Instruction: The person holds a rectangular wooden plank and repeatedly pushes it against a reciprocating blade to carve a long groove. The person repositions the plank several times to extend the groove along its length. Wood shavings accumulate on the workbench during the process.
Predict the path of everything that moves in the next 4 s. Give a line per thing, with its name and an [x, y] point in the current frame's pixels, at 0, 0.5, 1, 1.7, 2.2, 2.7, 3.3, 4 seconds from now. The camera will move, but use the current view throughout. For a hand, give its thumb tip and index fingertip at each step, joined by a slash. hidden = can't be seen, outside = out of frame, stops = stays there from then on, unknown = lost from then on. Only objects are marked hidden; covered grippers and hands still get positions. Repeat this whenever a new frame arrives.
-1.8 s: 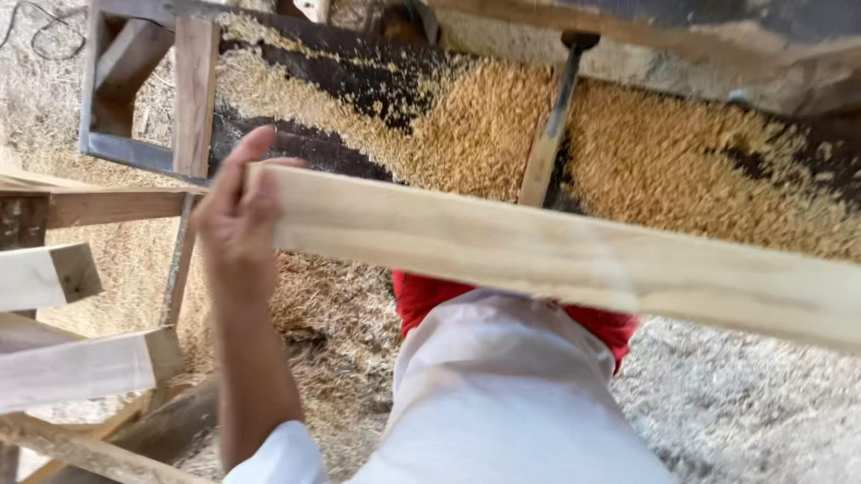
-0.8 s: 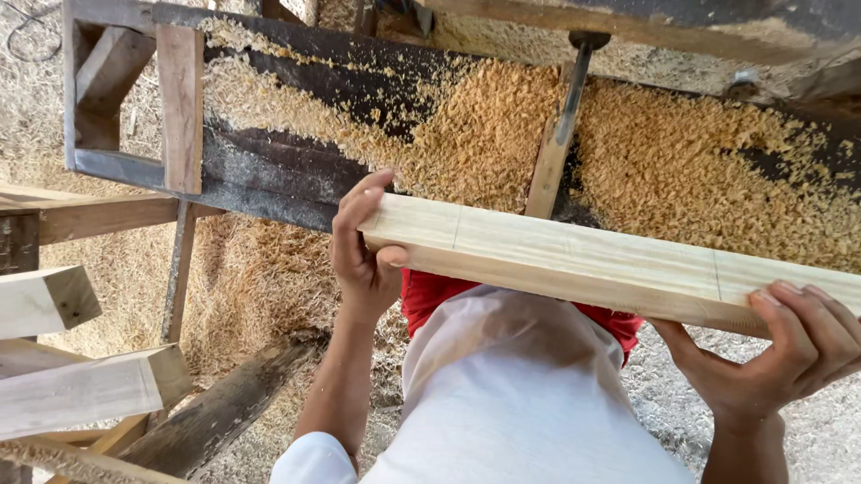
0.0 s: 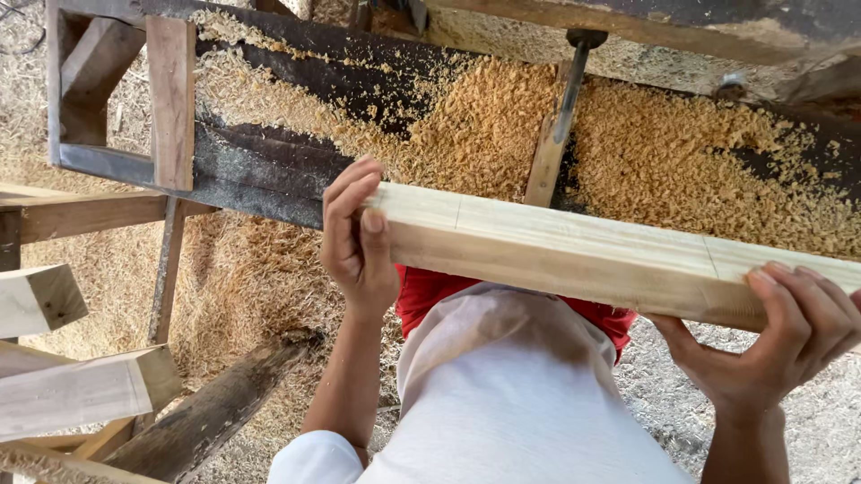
long pale wooden plank: [619, 263] [635, 247] [634, 254] [641, 245] [643, 238] [649, 192] [656, 213] [648, 197]
left hand: [372, 212]/[373, 177] [418, 190]/[427, 177] [462, 191]/[474, 180] [469, 149]/[486, 142] [469, 141]/[489, 125] [480, 106]/[499, 88] [484, 180]/[495, 160] [483, 161]/[500, 148]
right hand: [661, 307]/[753, 284] [646, 305]/[736, 227] [683, 360]/[745, 285] [721, 351]/[750, 287] [725, 345]/[749, 283] [688, 285]/[722, 221] [605, 277]/[672, 204] [613, 287]/[685, 226]

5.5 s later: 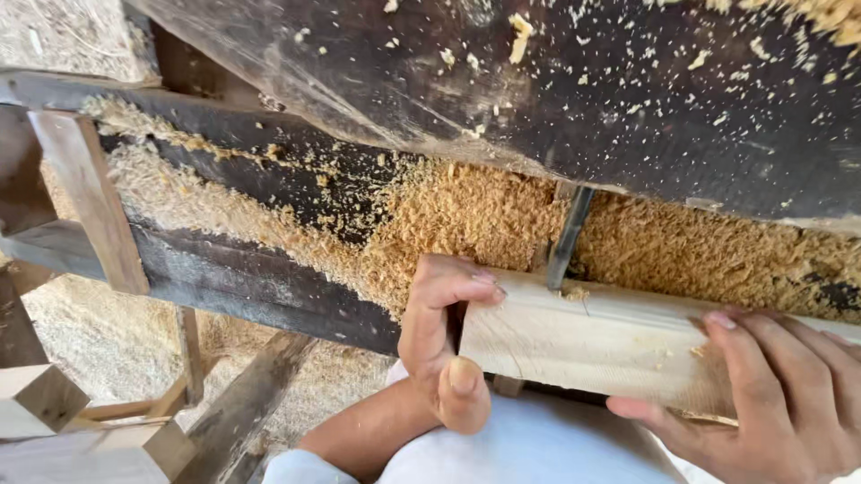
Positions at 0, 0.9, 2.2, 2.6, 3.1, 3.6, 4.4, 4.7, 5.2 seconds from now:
long pale wooden plank: [659, 350] [667, 324] [668, 344] [678, 336] [672, 358] [667, 353] [678, 348] [672, 366] [669, 359]
left hand: [458, 368]/[481, 284] [462, 342]/[482, 250] [472, 393]/[495, 278] [481, 366]/[498, 264] [492, 398]/[503, 294] [484, 430]/[486, 279] [540, 384]/[477, 280] [527, 403]/[490, 319] [518, 367]/[498, 313]
right hand: [624, 392]/[718, 331] [634, 377]/[732, 305] [644, 403]/[743, 329] [652, 387]/[755, 321] [654, 414]/[747, 337] [648, 414]/[748, 342] [598, 372]/[709, 299] [611, 400]/[703, 342] [627, 413]/[709, 341]

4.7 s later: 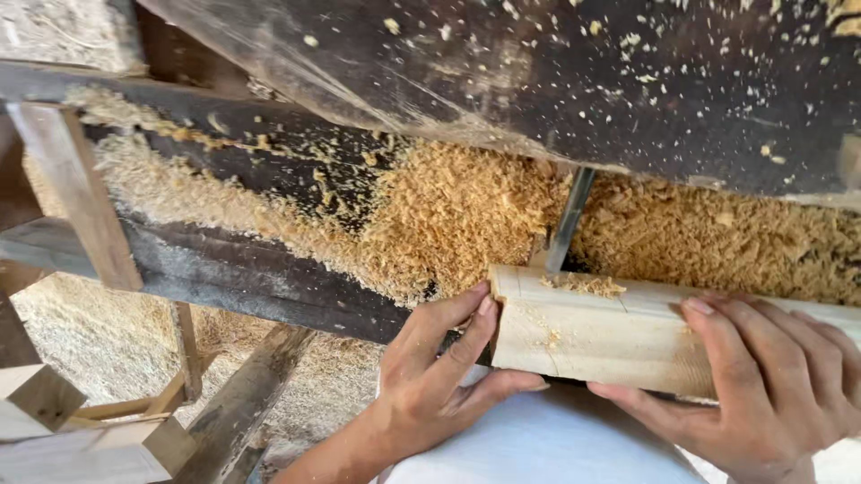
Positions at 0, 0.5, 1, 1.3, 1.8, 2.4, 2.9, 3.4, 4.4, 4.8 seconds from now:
long pale wooden plank: [669, 339] [666, 333] [671, 327] [677, 308] [674, 336] [678, 331] [680, 326] [683, 324] [681, 319] [679, 328]
left hand: [530, 381]/[491, 301] [520, 347]/[499, 294] [516, 334]/[503, 284] [506, 319]/[497, 264] [533, 357]/[506, 302] [538, 342]/[512, 292] [529, 325]/[515, 284] [523, 338]/[501, 273] [511, 325]/[506, 253] [503, 322]/[501, 251]
right hand: [610, 376]/[698, 315] [625, 388]/[704, 314] [630, 379]/[713, 306] [632, 354]/[721, 283] [636, 383]/[707, 313] [651, 387]/[727, 310] [656, 382]/[733, 304] [646, 376]/[725, 303] [640, 369]/[729, 303] [627, 370]/[705, 301]

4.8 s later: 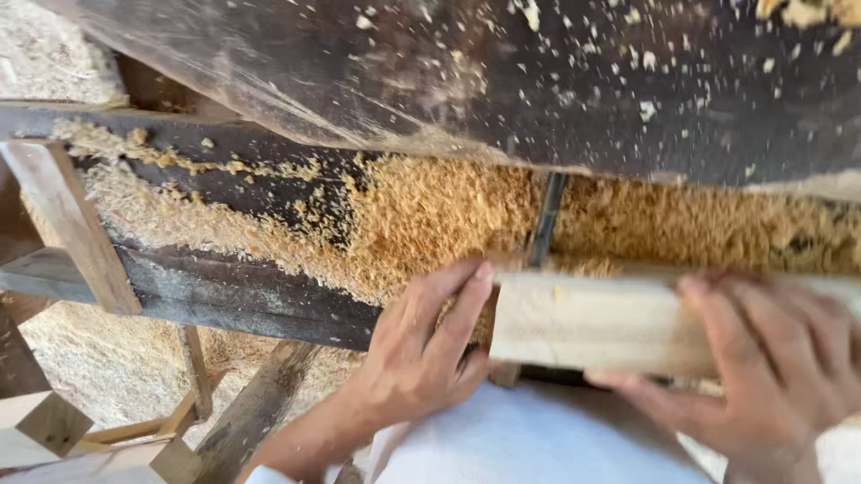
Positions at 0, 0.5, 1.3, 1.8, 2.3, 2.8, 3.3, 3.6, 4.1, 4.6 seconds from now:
long pale wooden plank: [666, 323] [666, 301] [645, 326] [656, 300] [646, 305] [635, 324] [631, 301] [620, 309] [614, 322] [607, 317]
left hand: [494, 325]/[483, 256] [499, 319]/[479, 253] [479, 334]/[453, 263] [495, 325]/[472, 255] [466, 314]/[453, 242] [449, 319]/[451, 253] [462, 305]/[450, 237] [446, 315]/[432, 249] [441, 304]/[423, 249] [440, 318]/[421, 253]
right hand: [620, 367]/[692, 294] [596, 349]/[691, 277] [591, 362]/[683, 293] [601, 349]/[694, 283] [584, 348]/[677, 277] [572, 354]/[659, 282] [565, 350]/[661, 278] [554, 349]/[646, 275] [547, 353]/[638, 280] [543, 358]/[628, 288]

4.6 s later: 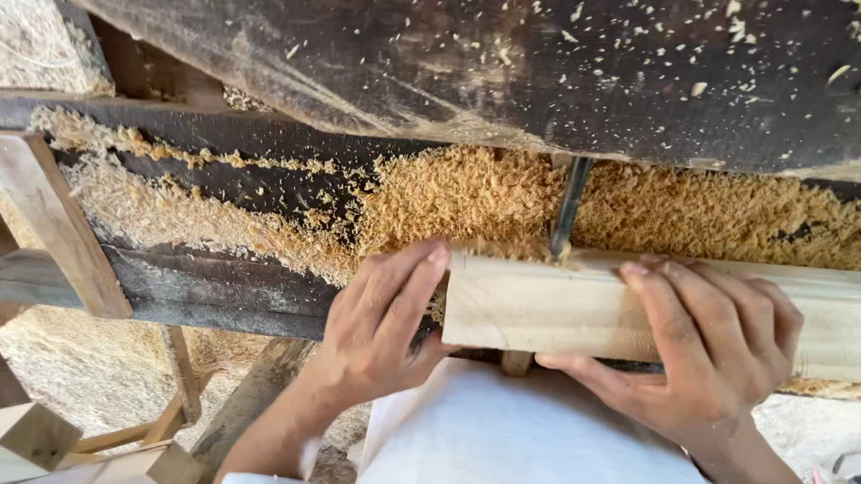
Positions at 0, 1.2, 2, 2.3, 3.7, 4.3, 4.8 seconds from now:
long pale wooden plank: [622, 309] [623, 285] [621, 289] [628, 318] [451, 307] [458, 298] [459, 283]
left hand: [449, 314]/[434, 248] [442, 291]/[425, 218] [471, 304]/[466, 221] [352, 325]/[342, 260] [385, 335]/[318, 264] [378, 320]/[316, 254] [384, 314]/[316, 235]
right hand: [555, 352]/[641, 280] [554, 329]/[646, 247] [544, 336]/[630, 252] [663, 393]/[769, 285] [649, 388]/[743, 294] [648, 370]/[748, 288] [647, 346]/[752, 277]

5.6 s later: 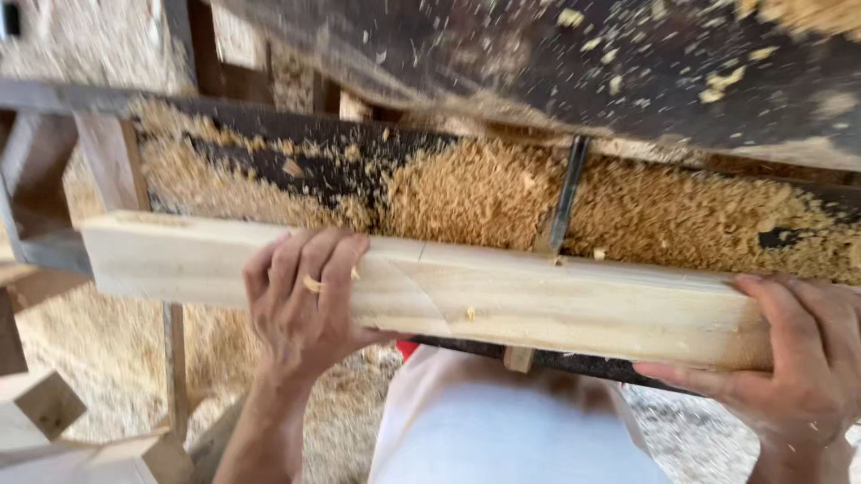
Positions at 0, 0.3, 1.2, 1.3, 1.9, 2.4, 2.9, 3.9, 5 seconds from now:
long pale wooden plank: [491, 298] [474, 304] [464, 308] [463, 302] [488, 308] [472, 311] [469, 299] [475, 310] [494, 306]
left hand: [424, 319]/[358, 244] [415, 306]/[359, 245] [405, 295]/[354, 244] [402, 291]/[353, 236] [422, 311]/[356, 240] [405, 305]/[364, 251] [406, 277]/[363, 225] [429, 306]/[373, 250] [436, 310]/[386, 246]
right hand: [643, 354]/[731, 295] [666, 386]/[710, 327] [689, 413]/[690, 362] [686, 405]/[698, 346] [665, 359]/[711, 294] [702, 399]/[693, 364] [682, 393]/[680, 356] [684, 393]/[691, 349] [671, 384]/[690, 334]

